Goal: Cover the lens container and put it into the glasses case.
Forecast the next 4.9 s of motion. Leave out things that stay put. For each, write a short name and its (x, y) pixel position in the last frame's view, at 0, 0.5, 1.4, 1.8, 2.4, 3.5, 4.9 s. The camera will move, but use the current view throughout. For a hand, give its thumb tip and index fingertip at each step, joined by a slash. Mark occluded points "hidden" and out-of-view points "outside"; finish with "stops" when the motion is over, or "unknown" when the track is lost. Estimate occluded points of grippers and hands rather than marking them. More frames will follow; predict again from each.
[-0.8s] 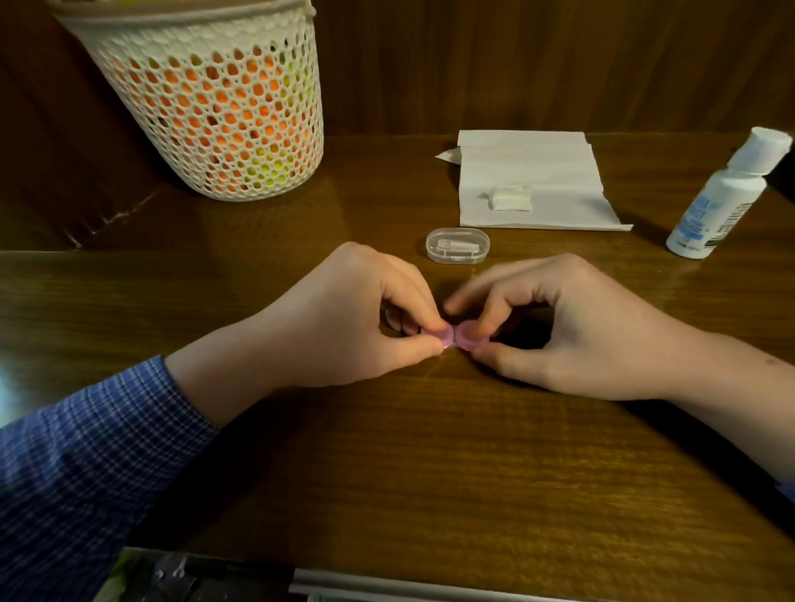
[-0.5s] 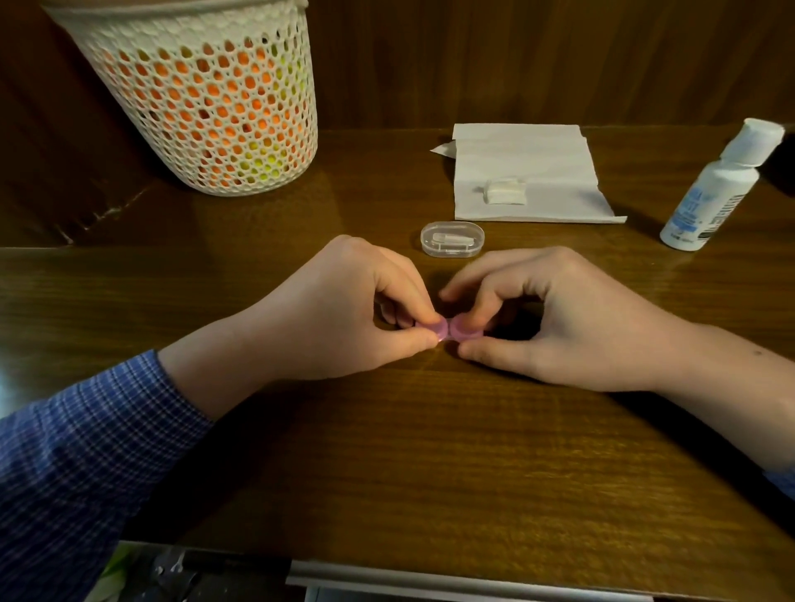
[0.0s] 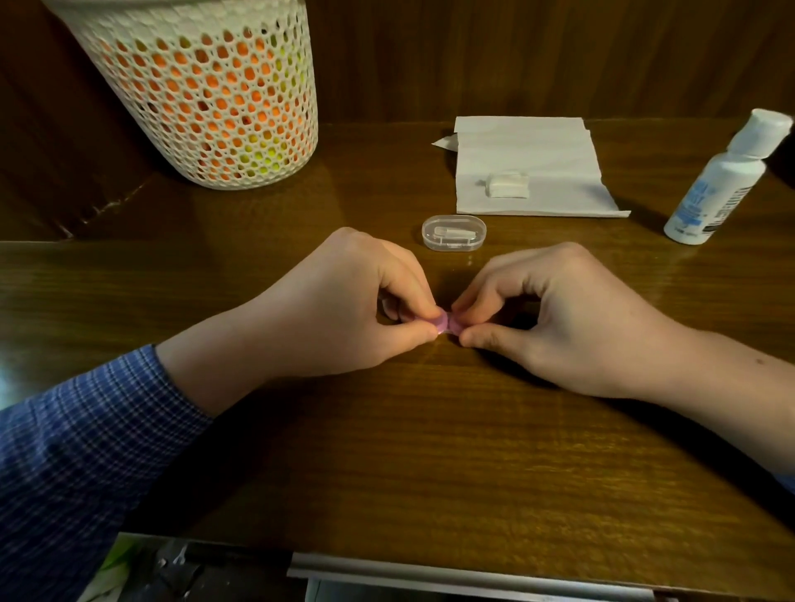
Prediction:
pink contact lens container: (447, 323) (449, 322) (449, 326) (449, 326) (449, 326) (445, 329) (457, 279)
clear plastic hinged case: (453, 232) (453, 232) (448, 247) (444, 247) (447, 257) (448, 261) (459, 264)
left hand: (440, 329)/(451, 314) (440, 326)/(453, 313) (441, 262)/(449, 234) (438, 256)/(433, 222) (436, 285)/(427, 208) (439, 297)/(434, 218) (444, 297)/(447, 227)
right hand: (462, 342)/(457, 337) (455, 338)/(451, 331) (449, 265)/(434, 241) (441, 256)/(426, 244) (461, 211)/(446, 210) (462, 339)/(449, 326) (479, 266)/(483, 205)

